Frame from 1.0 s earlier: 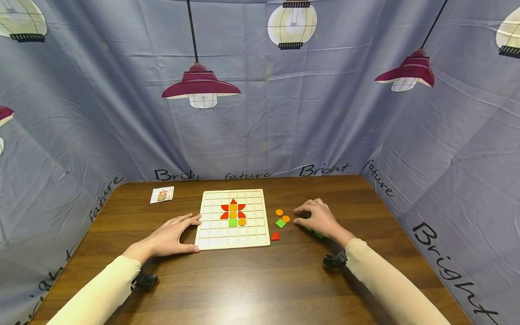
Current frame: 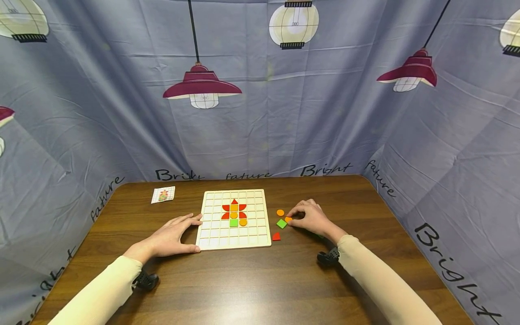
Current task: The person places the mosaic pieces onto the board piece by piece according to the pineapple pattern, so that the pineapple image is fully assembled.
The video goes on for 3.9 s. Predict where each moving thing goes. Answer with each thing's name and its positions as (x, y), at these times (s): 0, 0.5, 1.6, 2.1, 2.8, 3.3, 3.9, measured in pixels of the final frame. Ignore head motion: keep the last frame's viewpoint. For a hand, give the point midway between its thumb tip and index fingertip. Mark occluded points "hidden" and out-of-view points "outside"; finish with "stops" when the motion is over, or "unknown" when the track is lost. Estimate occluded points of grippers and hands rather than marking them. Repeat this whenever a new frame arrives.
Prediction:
orange circle piece: (288, 219) (290, 220) (274, 214) (244, 217) (225, 223) stops
right hand: (293, 221) (294, 221) (278, 215) (249, 219) (230, 224) (229, 224) (256, 204)

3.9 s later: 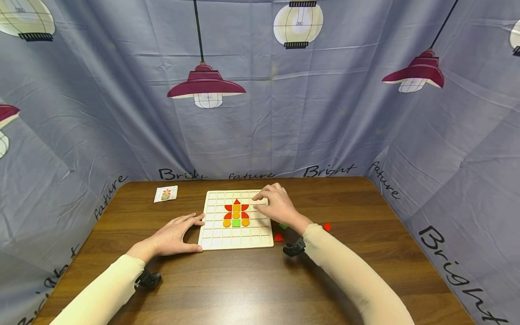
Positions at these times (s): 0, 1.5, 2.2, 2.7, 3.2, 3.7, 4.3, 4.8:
orange circle piece: hidden (283, 213) (282, 214) (282, 214) (269, 213) (243, 227) (235, 232) (236, 232)
right hand: (258, 204) (287, 215) (287, 215) (287, 216) (274, 215) (248, 229) (241, 233) (242, 232)

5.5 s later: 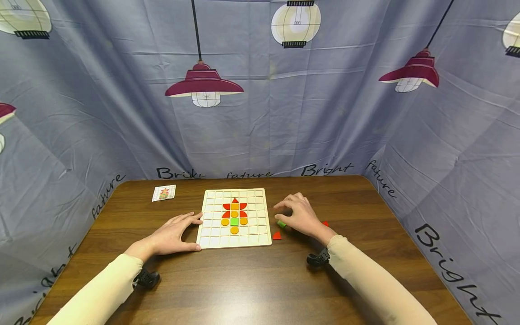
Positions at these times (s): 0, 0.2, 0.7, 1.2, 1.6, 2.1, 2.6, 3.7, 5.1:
green square piece: (281, 224) (281, 224) (282, 222) (281, 222) (282, 222) (282, 222) (281, 219) (245, 229) (243, 230)
right hand: (280, 213) (286, 216) (286, 225) (287, 225) (288, 225) (288, 224) (288, 221) (252, 230) (293, 221)

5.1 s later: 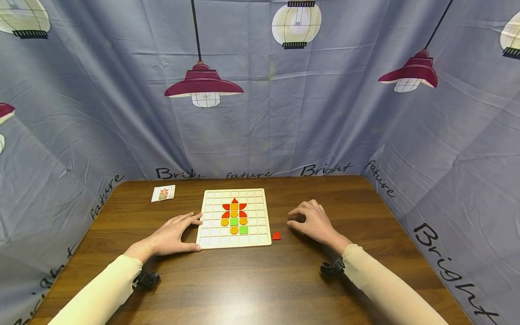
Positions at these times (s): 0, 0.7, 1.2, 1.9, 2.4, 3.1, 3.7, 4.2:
green square piece: hidden (309, 225) (305, 225) (304, 225) (303, 226) (288, 219) (249, 220) (228, 227)
right hand: (293, 221) (314, 228) (311, 226) (312, 227) (312, 228) (295, 222) (257, 222) (236, 228)

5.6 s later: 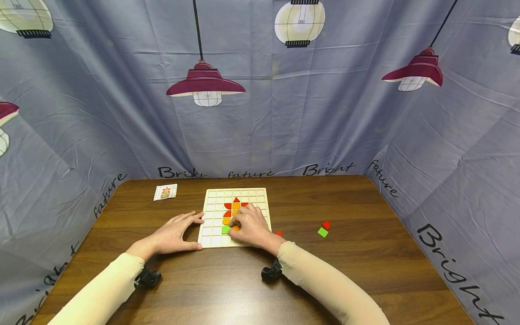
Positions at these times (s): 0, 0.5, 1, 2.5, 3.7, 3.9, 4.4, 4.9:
red quarter-circle piece: (279, 234) (279, 234) (279, 234) (292, 226) stops
right hand: (234, 230) (233, 231) (261, 214) (297, 229) stops

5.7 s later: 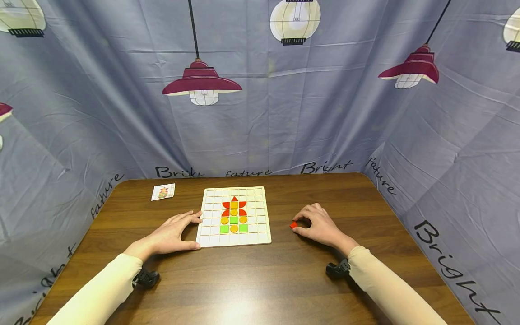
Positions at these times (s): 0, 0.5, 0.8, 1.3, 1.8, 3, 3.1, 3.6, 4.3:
red quarter-circle piece: (293, 225) (294, 225) (294, 225) (292, 225) (266, 229) (244, 237) stops
right hand: (299, 227) (300, 227) (299, 227) (298, 226) (272, 231) (252, 238) (252, 238) (250, 238) (255, 232)

